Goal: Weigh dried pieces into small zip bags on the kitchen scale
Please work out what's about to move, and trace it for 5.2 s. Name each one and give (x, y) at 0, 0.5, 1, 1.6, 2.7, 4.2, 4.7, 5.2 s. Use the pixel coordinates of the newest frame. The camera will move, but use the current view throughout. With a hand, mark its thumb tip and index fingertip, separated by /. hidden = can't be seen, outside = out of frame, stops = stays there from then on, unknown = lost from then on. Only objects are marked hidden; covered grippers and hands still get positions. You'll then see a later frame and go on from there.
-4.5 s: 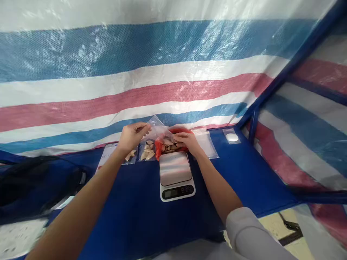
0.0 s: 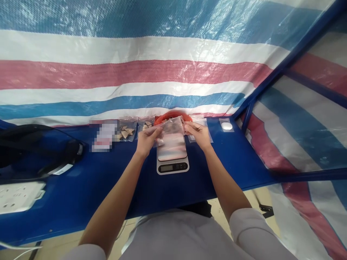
clear zip bag: (170, 132) (169, 144) (169, 144) (172, 149) (204, 126) (199, 127) stops
left hand: (163, 128)/(163, 129) (162, 135)/(163, 137) (169, 130)/(168, 132) (170, 132)/(169, 136) (207, 137)/(208, 135) (202, 143)/(201, 136) (205, 141)/(202, 136) (172, 141)/(172, 135)
right hand: (184, 126)/(183, 123) (180, 134)/(180, 131) (181, 132)/(182, 125) (180, 133)/(179, 134) (208, 115)/(208, 118) (196, 126)/(192, 123) (202, 122)/(197, 119) (195, 145)/(191, 140)

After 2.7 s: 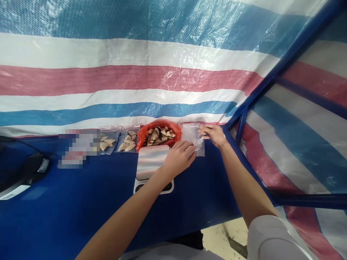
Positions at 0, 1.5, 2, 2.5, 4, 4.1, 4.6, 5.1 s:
left hand: (195, 151)/(197, 149) (192, 157)/(191, 149) (194, 155)/(192, 149) (154, 156)/(157, 148) (136, 165)/(138, 153) (135, 165)/(137, 154) (130, 147)/(134, 138) (134, 146)/(138, 138)
right hand: (198, 125)/(199, 128) (187, 137)/(182, 133) (191, 133)/(187, 130) (183, 159)/(179, 154) (179, 163)/(175, 155) (179, 163)/(175, 155) (178, 157)/(174, 153) (178, 158)/(174, 153)

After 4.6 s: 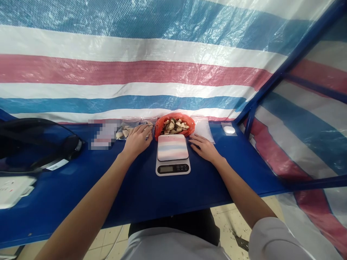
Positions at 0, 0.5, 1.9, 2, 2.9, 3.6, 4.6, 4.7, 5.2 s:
clear zip bag: (145, 128) (146, 126) (167, 138) (167, 138) (162, 139) (162, 136) stops
left hand: (150, 133)/(152, 127) (151, 134)/(154, 127) (159, 138)/(160, 135) (159, 138)/(160, 135) (168, 126)/(166, 134) (168, 121)/(168, 126) (170, 124)/(168, 129) (170, 125)/(168, 130) (166, 126)/(164, 132)
right hand: (192, 145)/(187, 141) (192, 146)/(188, 142) (177, 133)/(175, 128) (177, 133)/(176, 129) (168, 129)/(166, 127) (165, 127)/(167, 129) (168, 129)/(169, 133) (168, 129)/(170, 133) (171, 126)/(172, 130)

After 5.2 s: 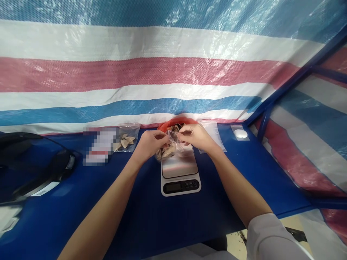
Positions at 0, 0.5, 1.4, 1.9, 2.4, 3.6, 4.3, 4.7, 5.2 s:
clear zip bag: (169, 147) (169, 146) (174, 137) (174, 137) (173, 140) (171, 140) (176, 129) (176, 124) (176, 116)
left hand: (172, 137)/(169, 142) (174, 138)/(171, 144) (180, 148)/(174, 125) (178, 144)/(174, 127) (177, 145)/(175, 128) (176, 146)/(173, 135) (166, 131)/(162, 128) (169, 123)/(166, 121) (172, 115)/(170, 107)
right hand: (178, 136)/(179, 140) (175, 139)/(178, 143) (180, 136)/(182, 140) (184, 130)/(184, 134) (171, 140)/(174, 144) (179, 133)/(178, 133) (190, 114)/(187, 115) (189, 113)/(187, 114) (190, 116)/(187, 118)

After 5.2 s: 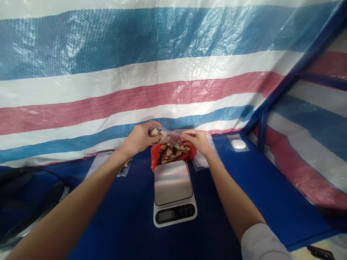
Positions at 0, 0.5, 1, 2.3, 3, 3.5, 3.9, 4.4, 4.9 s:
clear zip bag: (167, 136) (170, 136) (171, 136) (164, 133) (163, 134) (162, 134) (160, 133) (157, 133) (153, 131)
left hand: (162, 136)/(160, 128) (164, 130)/(164, 131) (167, 129)/(164, 130) (156, 126)/(155, 127) (155, 129)/(154, 130) (156, 126)/(155, 129) (154, 125)/(154, 128) (150, 124)/(150, 128) (146, 121)/(146, 123)
right hand: (181, 135)/(180, 135) (181, 135)/(180, 138) (183, 135)/(182, 138) (178, 138)/(177, 138) (180, 134)/(178, 135) (175, 139)/(174, 141) (174, 139)/(173, 140) (174, 137)/(174, 138) (170, 137)/(169, 138)

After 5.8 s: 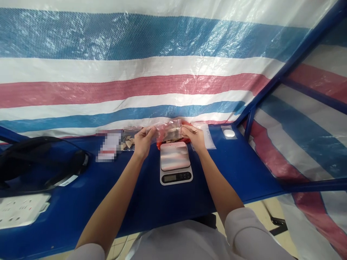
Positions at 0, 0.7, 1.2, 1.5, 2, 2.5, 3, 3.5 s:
clear zip bag: (169, 131) (172, 149) (172, 153) (170, 150) (187, 144) (204, 136) stops
left hand: (157, 128)/(156, 130) (160, 141)/(160, 142) (162, 144)/(162, 142) (173, 142)/(172, 139) (188, 136)/(187, 136) (197, 135)/(196, 133) (208, 145)/(209, 142) (203, 146)/(205, 146)
right hand: (181, 128)/(181, 126) (183, 141)/(182, 138) (183, 144)/(183, 141) (181, 143)/(180, 140) (198, 135)/(197, 132) (209, 128)/(208, 126) (206, 122)/(205, 120) (206, 124)/(204, 121)

